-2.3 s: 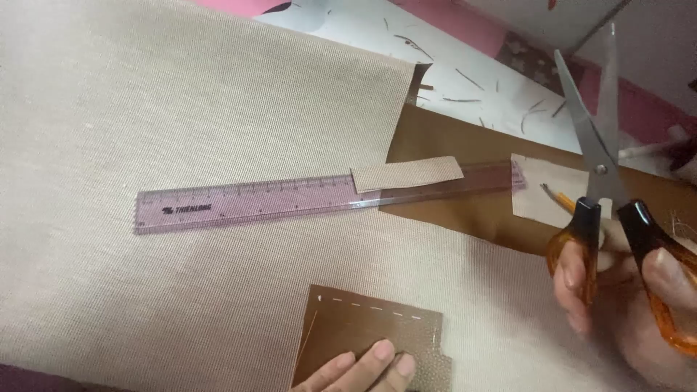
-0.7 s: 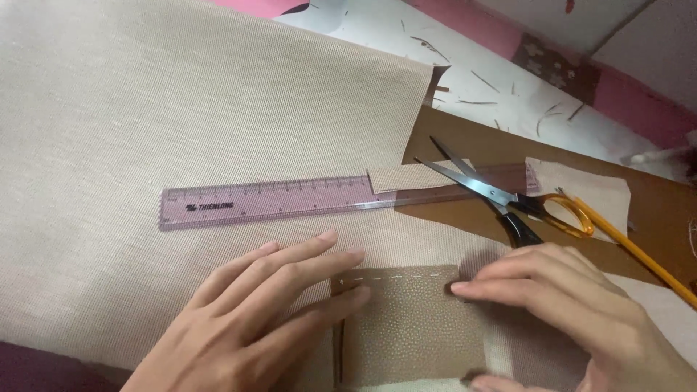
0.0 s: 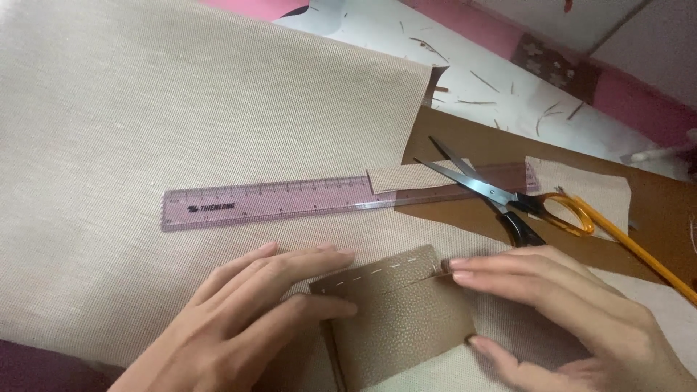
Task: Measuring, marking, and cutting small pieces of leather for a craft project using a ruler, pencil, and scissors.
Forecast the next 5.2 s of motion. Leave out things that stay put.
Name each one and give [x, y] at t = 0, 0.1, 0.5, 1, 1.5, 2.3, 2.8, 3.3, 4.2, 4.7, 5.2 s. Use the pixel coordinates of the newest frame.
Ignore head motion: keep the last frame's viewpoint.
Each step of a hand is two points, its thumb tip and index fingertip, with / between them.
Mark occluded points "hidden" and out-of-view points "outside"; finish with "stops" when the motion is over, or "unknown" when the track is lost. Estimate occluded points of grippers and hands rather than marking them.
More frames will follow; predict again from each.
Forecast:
stack of stitched brown leather pieces: [394, 316] [395, 314] [393, 312] [391, 312] [394, 311] [400, 268] stops
left hand: [319, 379]/[347, 319] [277, 333]/[331, 299] [317, 336]/[324, 284] [336, 352]/[336, 277] [337, 372]/[377, 350] [347, 331]/[377, 304] [344, 326]/[369, 312] [334, 328]/[346, 316] [338, 320]/[342, 314] [333, 320]/[341, 315] [336, 321]/[358, 299]
right hand: [465, 339]/[455, 275] [464, 335]/[456, 274] [462, 323]/[448, 269] [462, 336]/[451, 276] [460, 342]/[449, 289] [461, 321]/[447, 275] [460, 319]/[450, 277] [462, 318]/[451, 282] [464, 317]/[473, 309] [464, 317]/[471, 306] [461, 323]/[455, 268]

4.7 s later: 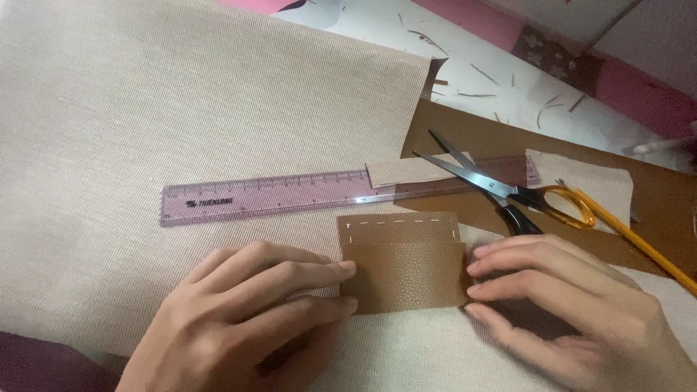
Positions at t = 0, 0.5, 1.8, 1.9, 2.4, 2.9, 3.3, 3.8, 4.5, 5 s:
stack of stitched brown leather pieces: [402, 262] [402, 265] [398, 264] [398, 263] [399, 262] [400, 262] [399, 259] [399, 259] [410, 215] [410, 215]
clear purple ruler: [350, 187] [350, 187] [350, 187] [350, 187] [350, 187] [350, 187] [350, 187] [350, 187] [361, 152] [358, 151]
left hand: [336, 316]/[344, 311] [339, 317]/[361, 295] [343, 301]/[351, 266] [345, 300]/[353, 264] [340, 309]/[357, 273] [346, 304]/[358, 294] [349, 307]/[350, 224] [351, 310]/[380, 283] [364, 259]/[381, 235] [365, 257]/[380, 232]
right hand: [468, 312]/[475, 301] [464, 318]/[459, 263] [468, 314]/[458, 267] [471, 311]/[457, 264] [468, 311]/[458, 267] [469, 309]/[459, 268] [473, 306]/[455, 261] [470, 310]/[453, 261] [460, 264]/[465, 234] [464, 264]/[461, 227]

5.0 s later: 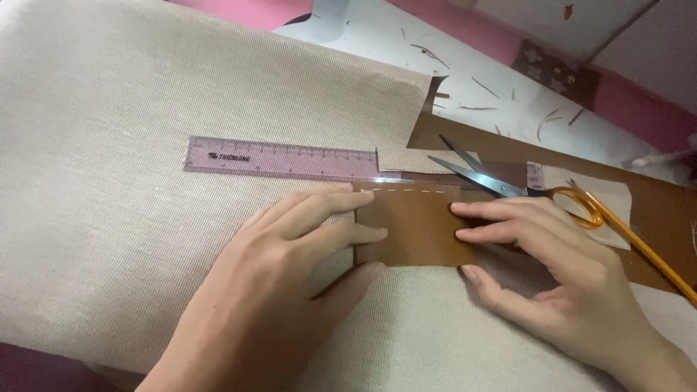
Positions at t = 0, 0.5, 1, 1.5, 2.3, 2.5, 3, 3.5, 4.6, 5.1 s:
stack of stitched brown leather pieces: [412, 224] [411, 225] [406, 224] [413, 222] [432, 218] [428, 219] [428, 220] [441, 266] [447, 258] [441, 256]
left hand: [370, 266]/[383, 241] [363, 261]/[382, 245] [373, 250]/[362, 241] [379, 245]/[364, 251] [415, 229]/[416, 191] [402, 207]/[411, 203] [416, 222]/[411, 212] [405, 273]/[410, 278] [401, 311]/[406, 286] [405, 259]/[403, 246]
right hand: [464, 271]/[460, 236] [463, 273]/[463, 241] [462, 272]/[464, 260] [464, 274]/[466, 265] [483, 257]/[477, 269] [482, 254]/[477, 273] [480, 252]/[477, 267] [471, 275]/[458, 246] [480, 262]/[465, 250] [471, 268]/[464, 254]

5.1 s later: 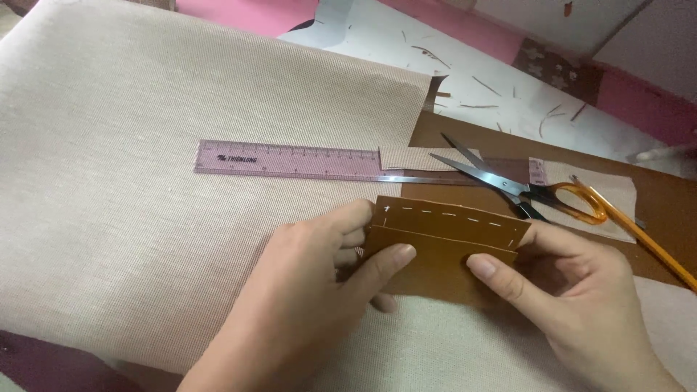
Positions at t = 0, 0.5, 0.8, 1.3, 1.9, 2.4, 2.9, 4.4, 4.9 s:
stack of stitched brown leather pieces: [444, 253] [442, 254] [433, 245] [419, 230] [420, 230] [415, 226] [414, 224] [441, 292] [394, 332]
left hand: [407, 255]/[406, 243] [404, 254]/[414, 240] [397, 243]/[408, 232] [381, 228]/[386, 234] [383, 230]/[381, 236] [372, 224]/[349, 253] [372, 224]/[365, 246] [426, 311]/[427, 298] [445, 336]/[397, 348]
right hand: [476, 265]/[469, 252] [472, 266]/[474, 265] [528, 231]/[487, 248] [471, 284]/[476, 235] [467, 278]/[463, 238] [461, 297]/[470, 222] [461, 296]/[482, 176] [486, 305]/[438, 275] [498, 326]/[457, 313]

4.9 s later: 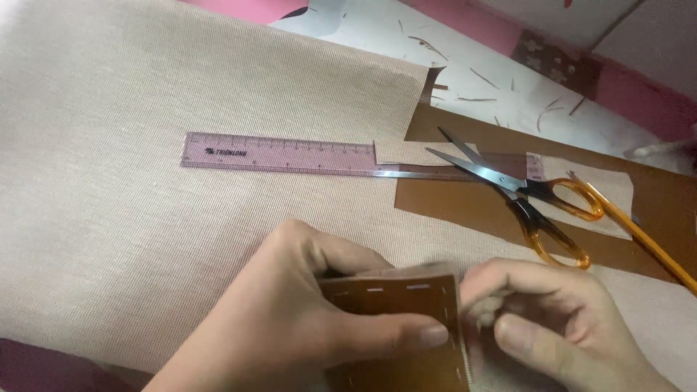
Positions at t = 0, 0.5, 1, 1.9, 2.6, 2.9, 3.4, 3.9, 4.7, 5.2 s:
orange-handled scissors: [518, 187] [518, 187] [518, 187] [555, 197] hidden hidden hidden [635, 266] [558, 314] [554, 322]
stack of stitched brown leather pieces: [394, 332] [409, 324] [408, 307] [410, 316] [401, 305] [403, 303] [401, 305] [397, 287] [406, 308] [408, 309]
left hand: [446, 336]/[397, 348] [446, 303]/[453, 281] [436, 279]/[441, 281] [447, 300]/[438, 310] [428, 278]/[432, 270] [431, 274]/[430, 276] [429, 280]/[425, 284] [423, 259]/[424, 264] [434, 294]/[442, 281] [440, 290]/[448, 283]
right hand: [501, 326]/[458, 311] [462, 303]/[471, 308] [467, 329]/[462, 342] [577, 247]/[580, 225] [635, 266]/[625, 268] [635, 257]/[632, 260] [642, 274]/[648, 282] [569, 298]/[574, 318] [579, 367]/[601, 349] [577, 383]/[590, 367]

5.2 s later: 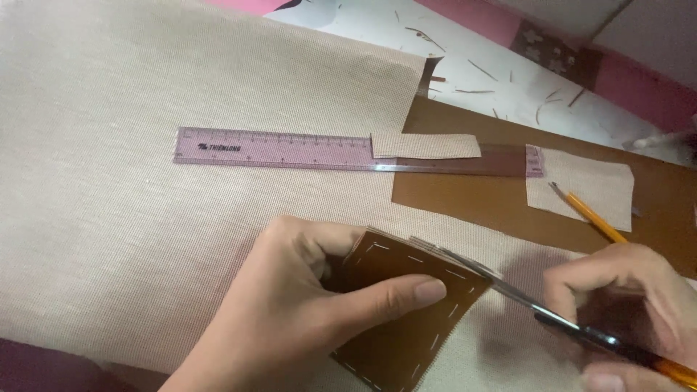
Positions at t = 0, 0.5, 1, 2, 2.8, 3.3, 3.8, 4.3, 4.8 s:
stack of stitched brown leather pieces: [405, 308] [402, 311] [402, 313] [413, 322] [412, 326] [416, 335] [412, 338] stops
left hand: [438, 288]/[446, 280] [433, 288]/[446, 275] [432, 290]/[444, 278] [444, 305]/[461, 286] [449, 311]/[458, 293] [449, 315]/[453, 313] [448, 320]/[454, 306] [447, 316]/[452, 302] [448, 318]/[451, 308]
right hand: [578, 380]/[590, 362] [576, 377]/[596, 354] [554, 355]/[606, 349] [543, 372]/[601, 355] [537, 345]/[600, 353] [524, 358]/[604, 362] [522, 349]/[613, 363] [529, 353]/[608, 362] [518, 355]/[599, 365]

